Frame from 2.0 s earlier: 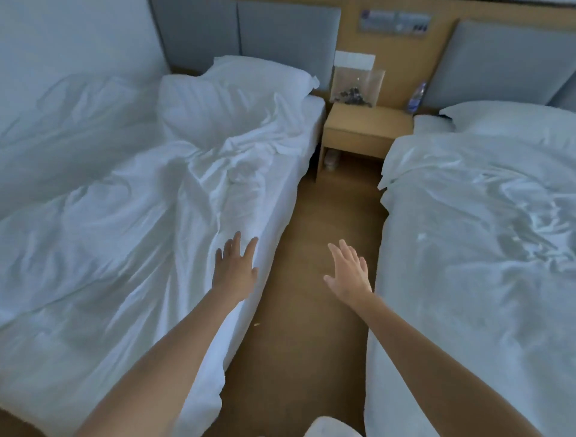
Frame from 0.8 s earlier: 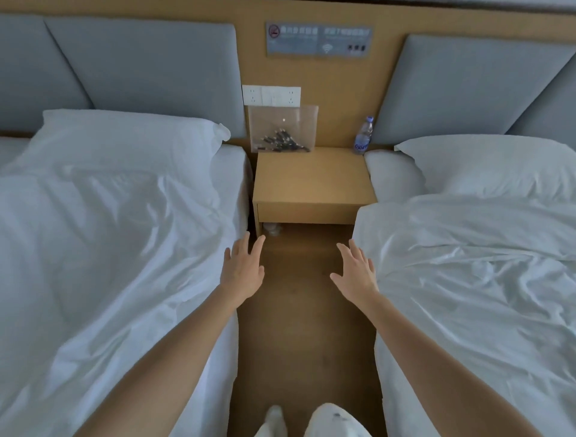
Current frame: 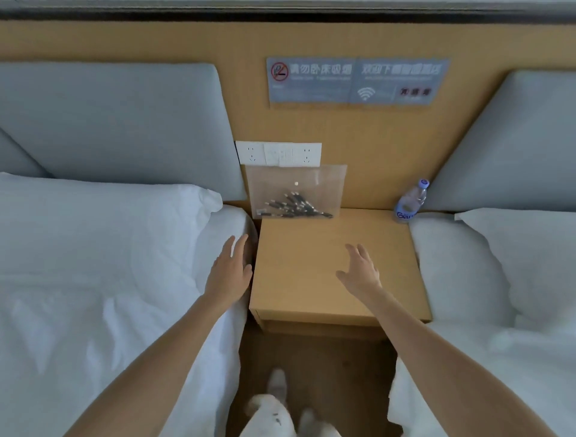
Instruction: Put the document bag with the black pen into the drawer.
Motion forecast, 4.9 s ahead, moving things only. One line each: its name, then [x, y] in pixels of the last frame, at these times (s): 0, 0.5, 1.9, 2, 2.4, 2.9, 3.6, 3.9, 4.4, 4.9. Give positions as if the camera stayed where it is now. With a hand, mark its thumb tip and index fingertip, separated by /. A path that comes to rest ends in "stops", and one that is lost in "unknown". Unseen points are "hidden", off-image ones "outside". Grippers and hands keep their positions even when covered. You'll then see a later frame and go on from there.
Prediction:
clear document bag with black pens: [296, 192] [296, 192] [303, 180] [305, 176] [337, 172] [427, 207] hidden hidden hidden hidden
left hand: [250, 260]/[243, 231] [244, 203]/[235, 188] [253, 171]/[253, 174] [252, 166]/[252, 171] [278, 151]/[278, 155] [359, 162]/[357, 168] outside unknown
right hand: [339, 271]/[348, 242] [322, 206]/[341, 197] [341, 189]/[344, 186] [345, 186]/[350, 184] [390, 192]/[395, 198] [495, 246]/[504, 259] unknown

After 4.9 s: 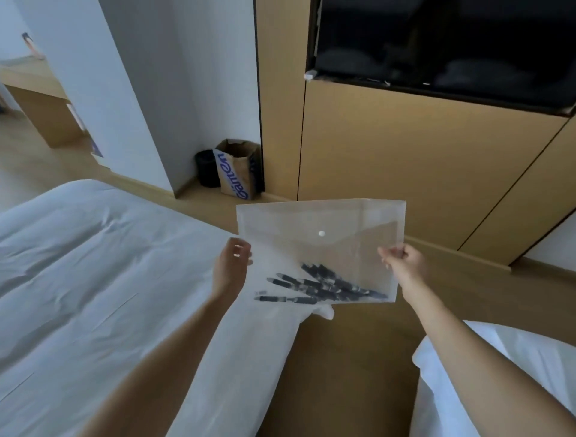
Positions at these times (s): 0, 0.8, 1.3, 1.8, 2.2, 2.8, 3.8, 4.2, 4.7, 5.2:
clear document bag with black pens: [321, 251] [391, 160] [375, 129] [295, 110] [249, 113] [180, 97] [72, 83] [38, 84] [4, 82] outside
left hand: [246, 243]/[248, 247] [342, 151]/[341, 153] [338, 129]/[339, 131] [262, 111]/[261, 114] [217, 116]/[215, 122] [150, 103]/[150, 108] [41, 90]/[44, 95] [1, 90]/[3, 94] outside outside
right hand: [379, 248]/[385, 253] [429, 164]/[434, 168] [399, 129]/[404, 130] [315, 108]/[319, 109] [266, 107]/[270, 108] [193, 91]/[197, 90] [87, 78]/[93, 78] [57, 79]/[62, 79] [27, 78]/[31, 78] outside

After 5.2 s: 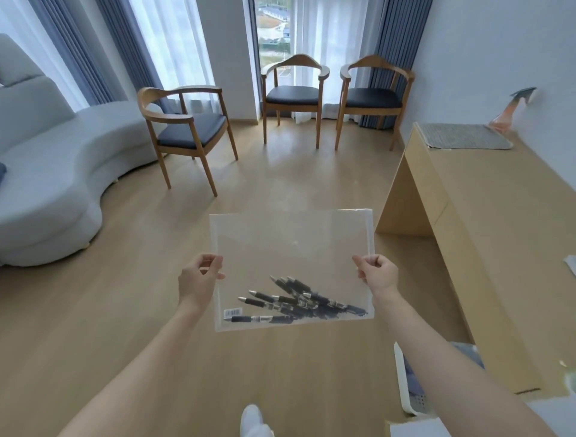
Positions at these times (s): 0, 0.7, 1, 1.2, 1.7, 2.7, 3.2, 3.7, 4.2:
clear document bag with black pens: [293, 268] [354, 170] [404, 140] [422, 134] [457, 139] [472, 160] stops
left hand: [220, 257]/[221, 262] [313, 149]/[312, 152] [364, 120]/[363, 123] [386, 113]/[385, 116] [445, 113]/[443, 116] [460, 142]/[469, 139] [460, 140]/[468, 136] [432, 125]/[445, 121] [399, 148]/[415, 143]
right hand: [354, 258]/[363, 266] [396, 174]/[399, 178] [444, 146]/[451, 148] [462, 142]/[468, 144] [482, 158]/[480, 161] [491, 178]/[502, 178] [493, 178]/[506, 179] [440, 158]/[451, 158] [406, 170]/[420, 168]

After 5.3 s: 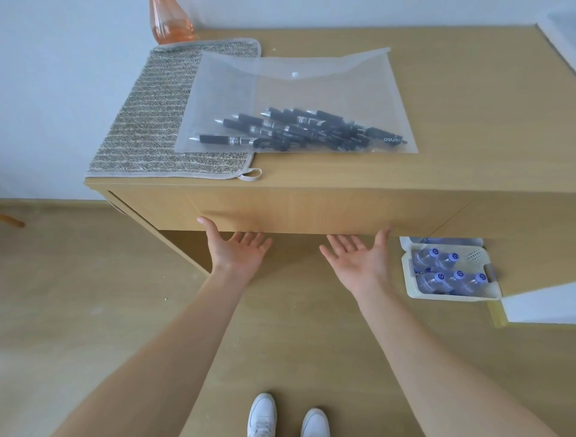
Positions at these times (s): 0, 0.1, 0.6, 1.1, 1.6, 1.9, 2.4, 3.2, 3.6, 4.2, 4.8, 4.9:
clear document bag with black pens: [295, 105] [295, 105] [295, 105] [295, 105] [295, 105] [295, 105] [295, 105] [295, 105] [295, 105] [295, 105] [294, 109] [289, 115]
wooden desk drawer: [292, 211] [292, 211] [295, 218] [293, 240] [293, 287] [291, 311] [285, 326] [294, 345] stops
left hand: [205, 211]/[248, 231] [205, 207]/[245, 230] [207, 213]/[249, 236] [196, 260]/[241, 274] [172, 352]/[228, 344] [162, 400]/[222, 378] outside/[218, 418] unknown
right hand: [387, 221]/[346, 231] [387, 217]/[346, 230] [388, 225]/[351, 241] [393, 272]/[352, 273] [407, 368]/[357, 347] [416, 418]/[361, 386] outside/[360, 423] unknown

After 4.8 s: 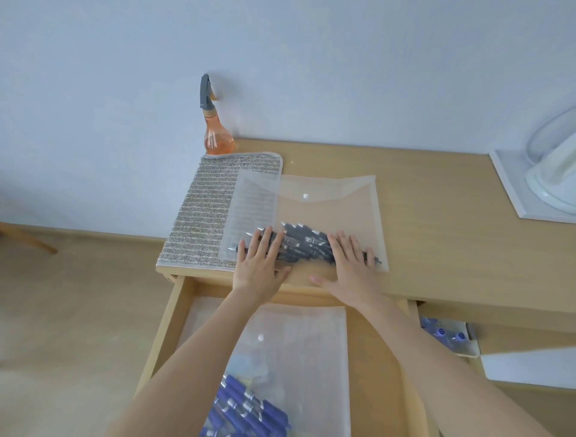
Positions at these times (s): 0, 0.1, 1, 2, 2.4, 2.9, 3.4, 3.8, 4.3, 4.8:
clear document bag with black pens: [304, 221] [301, 226] [279, 293] [281, 318] [285, 314] [289, 310] [287, 291] stops
wooden desk drawer: [292, 374] [292, 374] [292, 374] [292, 374] [292, 374] [292, 374] [292, 374] [292, 374] [291, 401] [291, 367]
left hand: [290, 262]/[278, 227] [285, 269]/[275, 234] [209, 387]/[225, 343] [210, 427]/[222, 381] [205, 434]/[221, 386] outside/[216, 401] outside/[216, 405] outside/[232, 427] outside/[231, 403] [244, 399]/[236, 345]
right hand: [310, 272]/[332, 229] [310, 282]/[330, 236] [318, 403]/[299, 348] outside/[291, 393] outside/[285, 391] outside/[282, 410] outside/[288, 420] outside/[312, 432] outside/[326, 404] [321, 416]/[358, 353]

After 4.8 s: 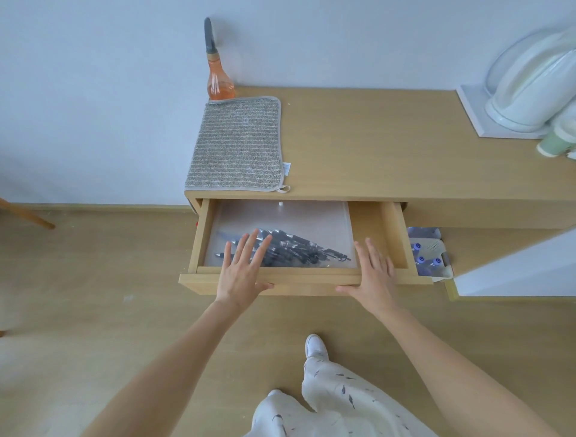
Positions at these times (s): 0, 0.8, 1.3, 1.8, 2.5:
wooden desk drawer: [302, 274] [304, 235] [305, 220] [304, 212] [310, 208]
left hand: [274, 278]/[266, 232] [275, 231]/[267, 182] [271, 226]/[274, 183] [266, 222]/[269, 180] [286, 201]/[275, 170]
right hand: [334, 286]/[358, 240] [344, 235]/[363, 183] [349, 213]/[355, 175] [351, 220]/[349, 178] [350, 204]/[348, 167]

